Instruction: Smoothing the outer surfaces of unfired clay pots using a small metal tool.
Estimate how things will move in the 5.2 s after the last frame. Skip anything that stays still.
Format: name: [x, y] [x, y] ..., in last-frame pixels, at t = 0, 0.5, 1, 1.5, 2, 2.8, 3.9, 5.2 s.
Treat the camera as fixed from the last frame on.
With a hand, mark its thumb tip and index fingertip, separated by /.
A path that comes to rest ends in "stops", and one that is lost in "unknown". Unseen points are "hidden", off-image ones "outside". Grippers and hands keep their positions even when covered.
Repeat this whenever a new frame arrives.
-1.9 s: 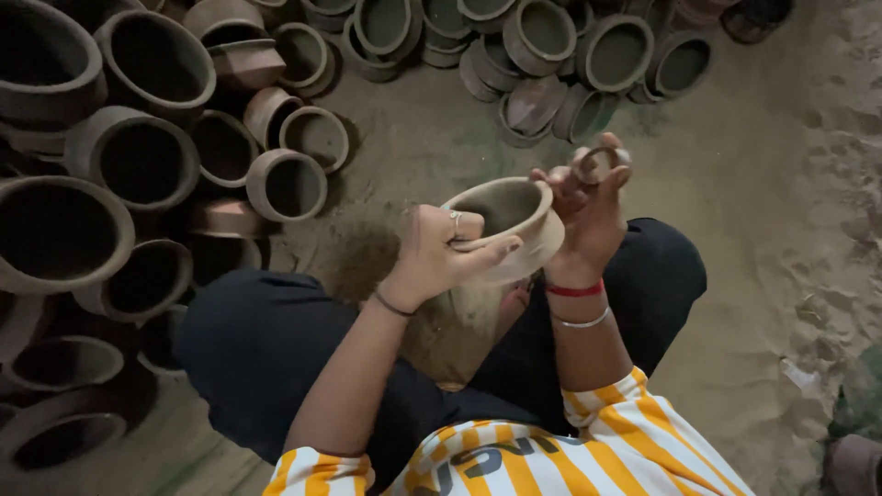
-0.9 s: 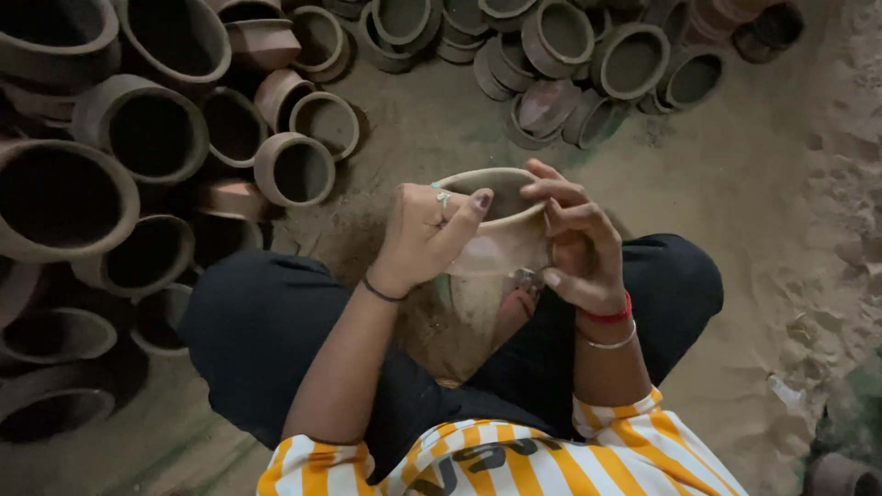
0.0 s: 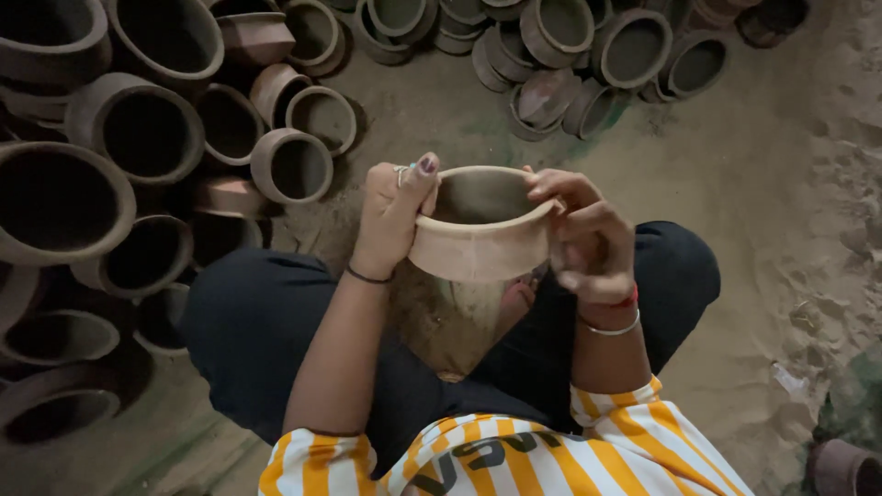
small unfired clay pot: [482, 223] [481, 224] [504, 224] [500, 225] [489, 220] [521, 219] [529, 217] [499, 234]
metal ring scraping tool: [579, 251] [549, 278] [588, 257] [590, 252] [556, 256] [594, 231] [576, 242] [554, 261]
left hand: [427, 160]/[421, 215] [440, 170]/[432, 218] [492, 179]/[480, 213] [467, 186]/[454, 230] [482, 185]/[466, 222] [491, 183]/[481, 220] [495, 194]/[475, 237] [477, 196]/[458, 244]
right hand: [571, 279]/[571, 240] [517, 293]/[531, 258] [540, 278]/[550, 241] [587, 280]/[583, 237] [527, 278]/[527, 235] [582, 253]/[576, 219] [544, 247]/[558, 222] [536, 277]/[542, 234]

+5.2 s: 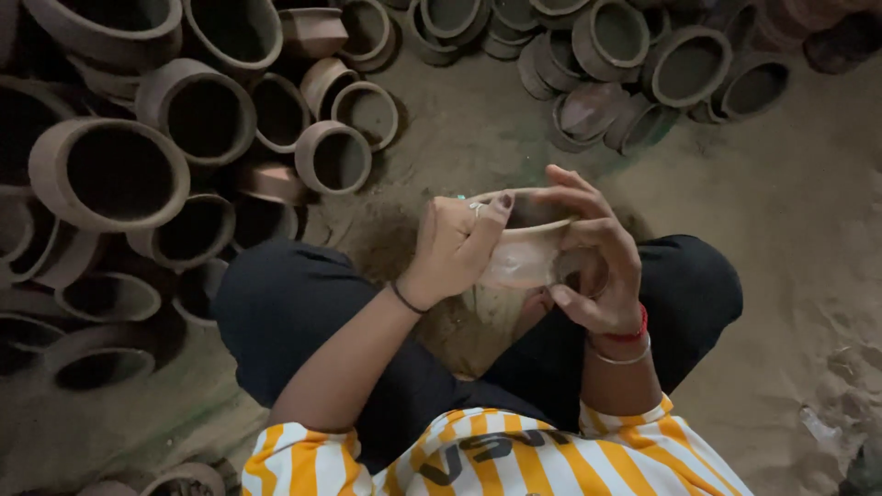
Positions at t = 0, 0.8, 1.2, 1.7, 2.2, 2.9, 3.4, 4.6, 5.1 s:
small unfired clay pot: [524, 237] [398, 135] [303, 88] [297, 100] stops
small unfired clay pot: hidden hidden hidden hidden hidden hidden hidden [457, 5] [495, 148]
metal ring scraping tool: [576, 269] [611, 238] hidden hidden hidden hidden outside hidden [564, 159]
left hand: [503, 199]/[482, 246] [422, 152]/[402, 142] [337, 115]/[336, 121] [343, 133]/[323, 108] [337, 132]/[327, 126] [415, 142]/[414, 134] [439, 207]/[437, 204] [412, 61]/[420, 36] [469, 169]/[440, 113]
right hand: [558, 283]/[566, 241] [574, 216]/[603, 202] [630, 216]/[658, 196] [689, 256]/[705, 242] [688, 298]/[702, 284] [742, 103]/[759, 80] outside [519, 32]/outside [544, 144]/[571, 111]

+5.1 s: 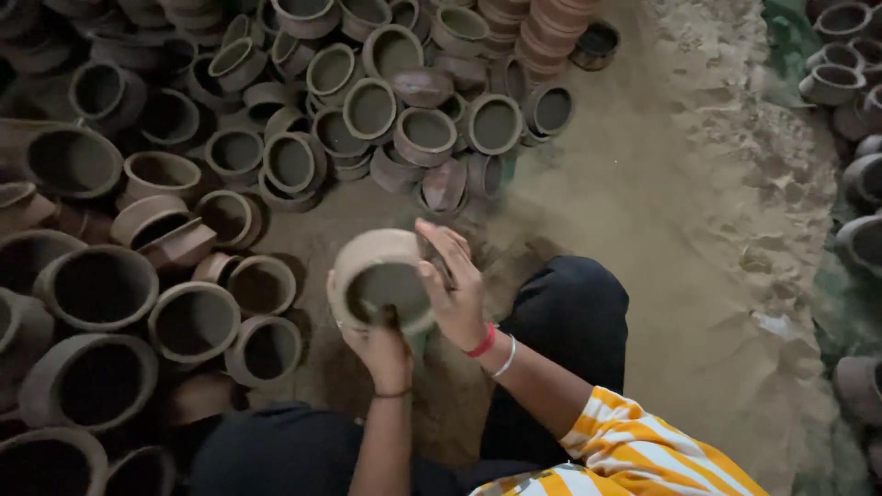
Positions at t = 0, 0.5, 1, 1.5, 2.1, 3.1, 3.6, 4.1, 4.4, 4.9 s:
small unfired clay pot: [384, 280] [424, 357] [415, 279] [413, 353] [379, 279] [418, 294] [417, 297] [417, 301] [415, 298] [427, 343]
metal ring scraping tool: [438, 265] [414, 313] [469, 253] [404, 315] [445, 271] [446, 248] [462, 253] [450, 258] [461, 255] [432, 313]
left hand: [377, 301]/[329, 272] [399, 322]/[396, 304] [394, 291]/[362, 257] [382, 349]/[383, 303] [396, 310]/[356, 287] [392, 313]/[363, 260] [395, 313]/[363, 266] [388, 322]/[366, 265] [388, 322]/[359, 268] [397, 348]/[395, 297]
right hand: [416, 263]/[422, 228] [420, 327]/[389, 295] [455, 263]/[452, 234] [414, 318]/[390, 303] [440, 282]/[438, 246] [456, 249]/[432, 225] [464, 259]/[440, 248] [448, 274]/[427, 253] [466, 267]/[452, 245] [429, 316]/[418, 299]

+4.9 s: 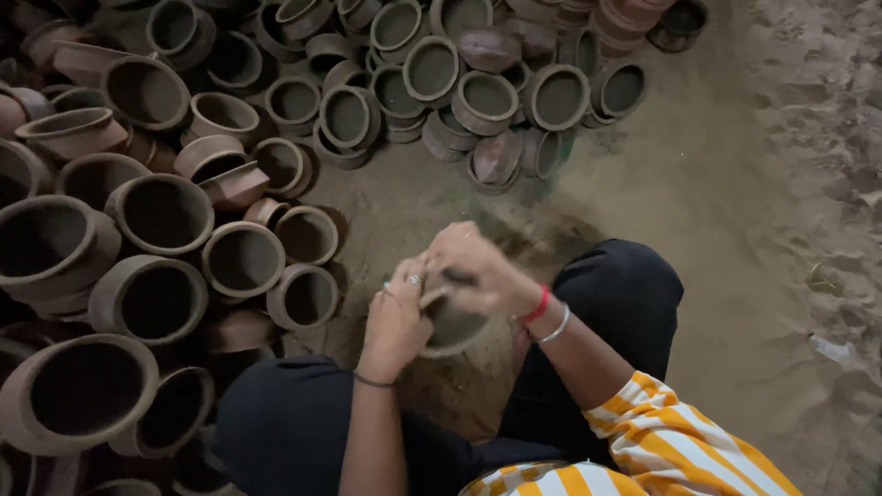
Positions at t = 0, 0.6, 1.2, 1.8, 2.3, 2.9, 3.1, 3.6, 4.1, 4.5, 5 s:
small unfired clay pot: [446, 306] [428, 271] [409, 224] [452, 320] [445, 224] [462, 210] [452, 210] [448, 278] [422, 259] [412, 256] [411, 255]
metal ring scraping tool: [456, 277] [477, 235] [478, 243] [441, 285] hidden hidden hidden [475, 211] [458, 264] [451, 268] [455, 284]
left hand: [416, 307]/[421, 257] [401, 250]/[355, 208] [419, 265]/[395, 239] [416, 299]/[418, 276] [410, 234]/[391, 214] [494, 268]/[476, 248] [484, 266]/[476, 253] [421, 269]/[406, 294] [408, 253]/[408, 295] [406, 255]/[407, 294] [350, 253]/[373, 293]
right hand: [454, 279]/[444, 260] [454, 258]/[451, 228] [462, 238]/[481, 211] [436, 294]/[427, 277] [480, 209]/[441, 204] [482, 215]/[446, 200] [509, 205]/[471, 170] [497, 209]/[457, 180] [440, 272]/[442, 227] [429, 269]/[435, 237] [424, 295]/[429, 257]

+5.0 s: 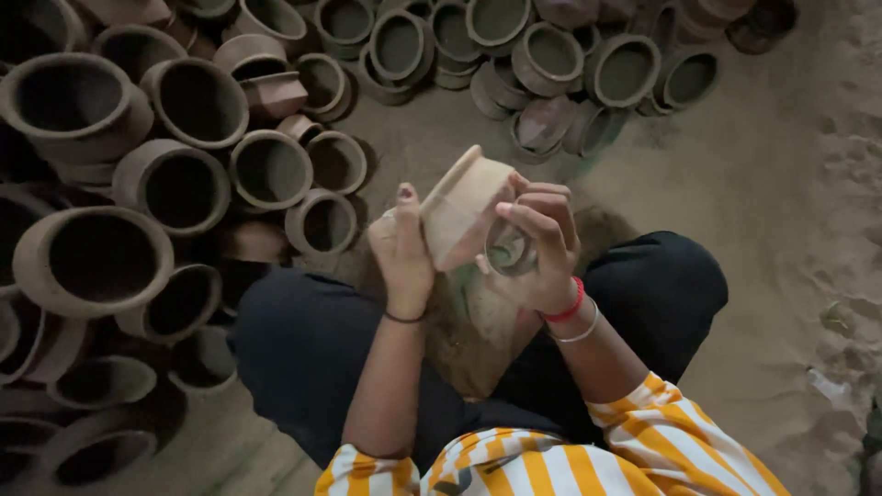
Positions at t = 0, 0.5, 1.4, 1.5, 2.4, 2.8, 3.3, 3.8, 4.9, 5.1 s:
small unfired clay pot: [466, 207] [459, 213] [511, 224] [496, 217] [465, 210] [446, 206] [452, 204] [432, 207] [461, 218] [456, 216]
metal ring scraping tool: [510, 245] [492, 240] [591, 166] [582, 179] [493, 224] [476, 224] [474, 231] [495, 241] [500, 184] [499, 185]
left hand: [400, 194]/[414, 240] [395, 189]/[429, 197] [502, 221]/[482, 245] [505, 217]/[479, 243] [450, 201]/[457, 243] [433, 199]/[437, 236] [395, 188]/[416, 230] [361, 192]/[391, 200] [457, 253]/[460, 201] [480, 259]/[482, 231]
right hand: [472, 251]/[493, 211] [466, 242]/[485, 211] [593, 175]/[591, 130] [588, 193]/[595, 147] [457, 228]/[490, 186] [443, 235]/[468, 191] [445, 235]/[463, 196] [463, 249]/[474, 216] [525, 204]/[492, 170] [525, 198]/[490, 170]

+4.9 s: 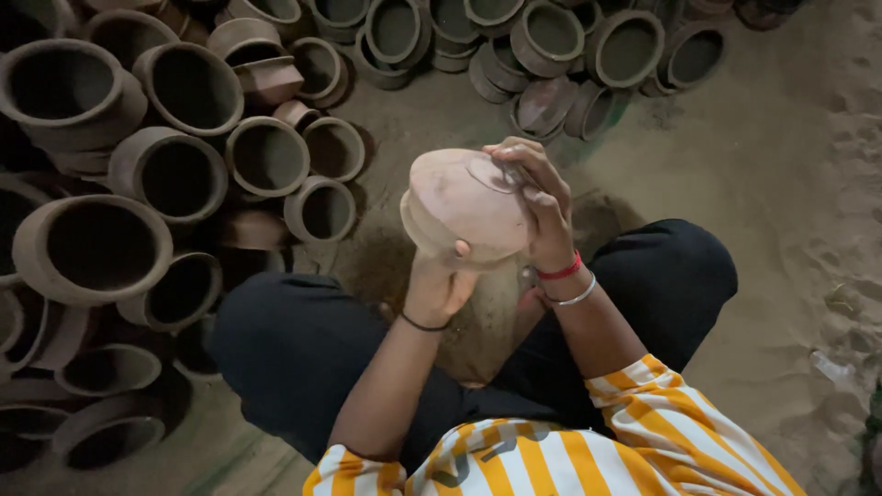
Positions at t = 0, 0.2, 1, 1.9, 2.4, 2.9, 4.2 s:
small unfired clay pot: [466, 208] [461, 206] [493, 217] [458, 216] [479, 233] [466, 195] [417, 184]
metal ring scraping tool: [507, 174] [506, 175] hidden [510, 195] [508, 183] [517, 188] [488, 199]
left hand: [461, 243]/[465, 192] [483, 251]/[486, 223] [493, 279]/[501, 259] [464, 278]/[479, 235] [493, 301]/[509, 269] [439, 204]/[463, 200] [358, 192]/[379, 159]
right hand: [532, 195]/[499, 159] [532, 189]/[497, 159] [509, 189]/[493, 162] [528, 213]/[507, 170] [514, 190]/[494, 163] [525, 172]/[508, 144] [475, 203]/[481, 157]

